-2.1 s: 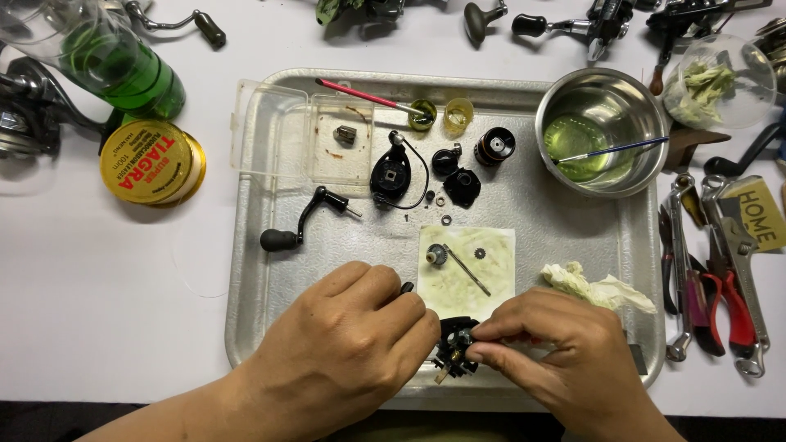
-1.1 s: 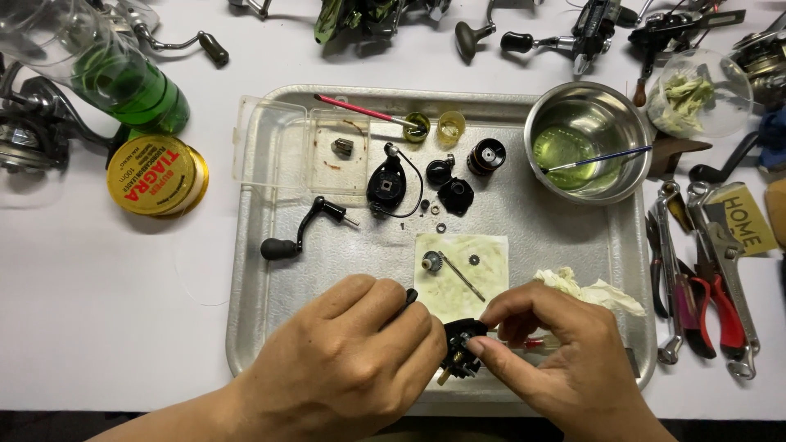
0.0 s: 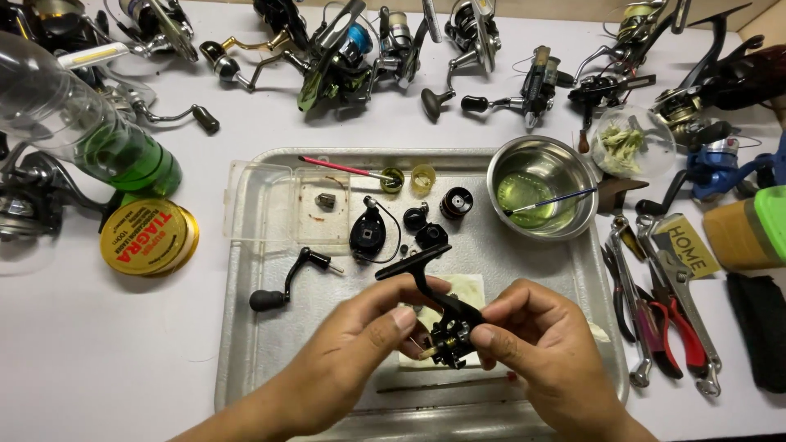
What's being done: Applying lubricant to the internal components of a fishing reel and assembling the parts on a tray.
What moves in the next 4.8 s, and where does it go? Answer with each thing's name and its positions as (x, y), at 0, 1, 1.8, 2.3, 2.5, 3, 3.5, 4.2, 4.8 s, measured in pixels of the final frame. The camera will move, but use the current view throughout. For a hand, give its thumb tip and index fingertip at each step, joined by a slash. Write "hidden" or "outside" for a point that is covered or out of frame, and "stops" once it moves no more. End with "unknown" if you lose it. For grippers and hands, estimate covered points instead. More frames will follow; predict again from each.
black fishing reel body: (452, 327) (440, 338) (443, 347) (443, 350) (445, 351) (447, 354) (452, 354) (453, 356) (453, 361)
left hand: (413, 314)/(447, 293) (433, 323)/(462, 302) (439, 335)/(463, 320) (441, 337)/(466, 320) (442, 337)/(467, 320) (446, 339)/(473, 324) (452, 340)/(478, 327) (453, 335)/(482, 328) (456, 338)/(482, 332)
right hand: (476, 335)/(489, 328) (460, 343)/(467, 343) (460, 344)/(468, 352) (455, 350)/(461, 350) (454, 353)/(460, 350) (456, 356)/(465, 354) (463, 357)/(466, 356) (470, 363)/(475, 363) (469, 358)/(473, 361)

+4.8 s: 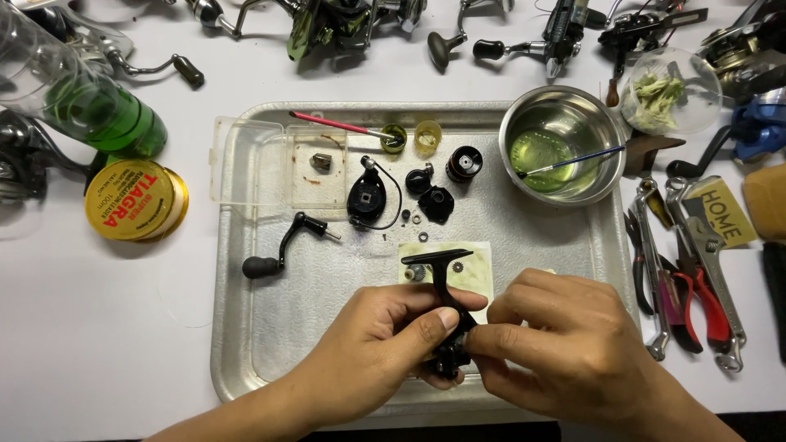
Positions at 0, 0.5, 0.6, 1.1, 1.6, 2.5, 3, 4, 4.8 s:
black fishing reel body: (453, 338) (456, 336) (450, 334) (366, 319) (369, 315) (378, 324) (391, 317) (393, 309) (384, 311)
crumpled stained tissue: (602, 303) (602, 303) (602, 303) (559, 315) (576, 316) (559, 305) stops
thin metal reel shaft: (440, 284) (440, 284) (440, 284) (440, 284) (440, 284) (436, 294) (437, 289) (436, 317) (269, 220)
left hand: (457, 313)/(486, 306) (449, 316)/(483, 306) (442, 314)/(475, 307) (350, 304)/(386, 291) (352, 308)/(382, 285) (366, 312)/(367, 303) (381, 307)/(368, 317) (387, 325)/(392, 303) (330, 263)/(329, 243)
right hand: (471, 335)/(474, 339) (473, 347)/(488, 342) (507, 334)/(512, 333) (584, 326)/(577, 305) (610, 322)/(590, 309) (465, 304)/(479, 304) (459, 298)/(474, 295) (480, 333)/(481, 339) (368, 99)/(373, 93)

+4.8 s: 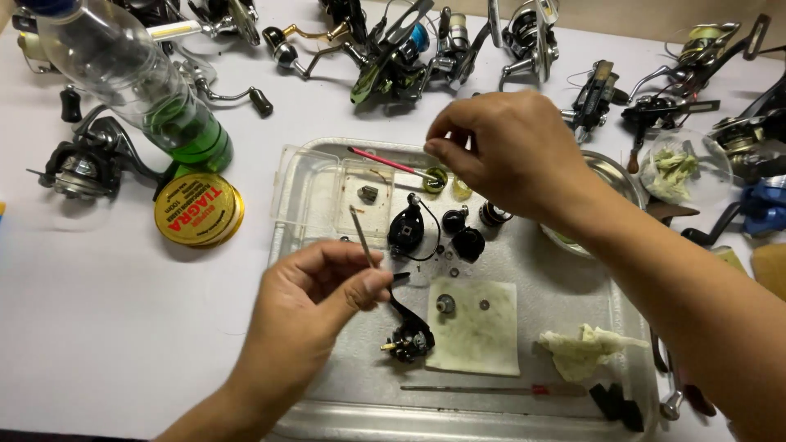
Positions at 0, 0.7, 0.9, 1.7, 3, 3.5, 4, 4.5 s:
thin metal reel shaft: (362, 238) (339, 162) (341, 169) (390, 192) (452, 266) stops
pink-handled brush: (393, 165) (384, 146) (414, 115) (502, 151) (535, 306) (526, 320) (550, 302) (519, 318)
left hand: (386, 283)/(384, 265) (359, 197)/(367, 187) (360, 200)/(367, 191) (397, 243)/(375, 223) (441, 305)/(405, 286) stops
right hand: (428, 145)/(432, 140) (391, 154)/(397, 155) (416, 125)/(420, 131) (479, 160)/(486, 156) (520, 309)/(530, 304) (509, 322)/(517, 317) (533, 299)/(553, 298) (505, 320)/(513, 312)

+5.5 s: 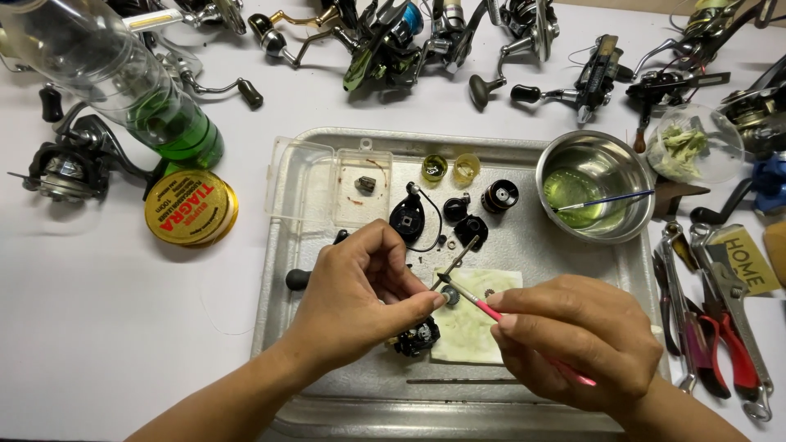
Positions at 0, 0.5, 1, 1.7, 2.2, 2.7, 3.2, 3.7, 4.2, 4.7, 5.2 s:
pink-handled brush: (512, 327) (513, 327) (519, 319) (528, 314) (540, 304) (524, 327) (516, 341) (517, 320) (521, 324) (549, 304) (529, 308)
right hand: (502, 328)/(500, 319) (500, 328)/(504, 319) (508, 328)/(513, 313) (513, 322)/(521, 307) (522, 305)/(531, 299) (512, 333)/(516, 321) (496, 351)/(505, 334) (502, 333)/(505, 318) (506, 332)/(509, 320) (535, 300)/(543, 297) (514, 325)/(518, 304)

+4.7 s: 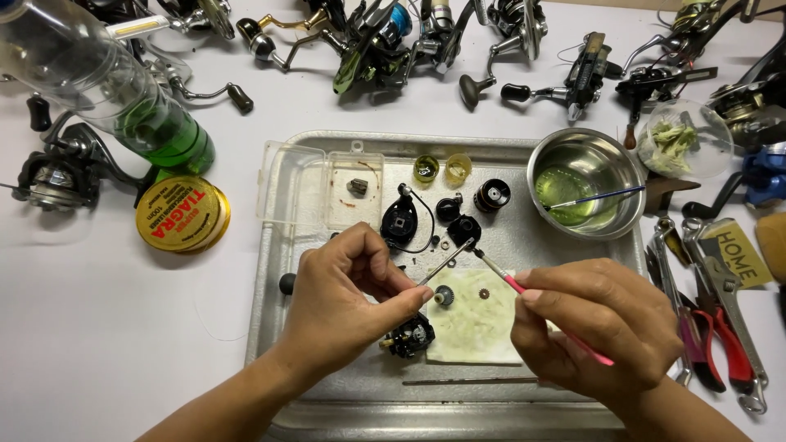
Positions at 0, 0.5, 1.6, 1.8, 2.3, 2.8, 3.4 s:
pink-handled brush: (537, 302) (516, 306) (515, 309) (542, 287) (514, 314) (496, 327) (526, 299)
left hand: (431, 293)/(386, 283) (431, 293)/(384, 282) (429, 290)/(380, 284) (427, 286)/(380, 282) (424, 279)/(381, 286) stops
right hand: (523, 298)/(530, 295) (502, 324)/(505, 302) (500, 322)/(505, 307) (525, 289)/(535, 283) (497, 323)/(501, 311) (484, 329)/(485, 324) (513, 317)/(520, 299)

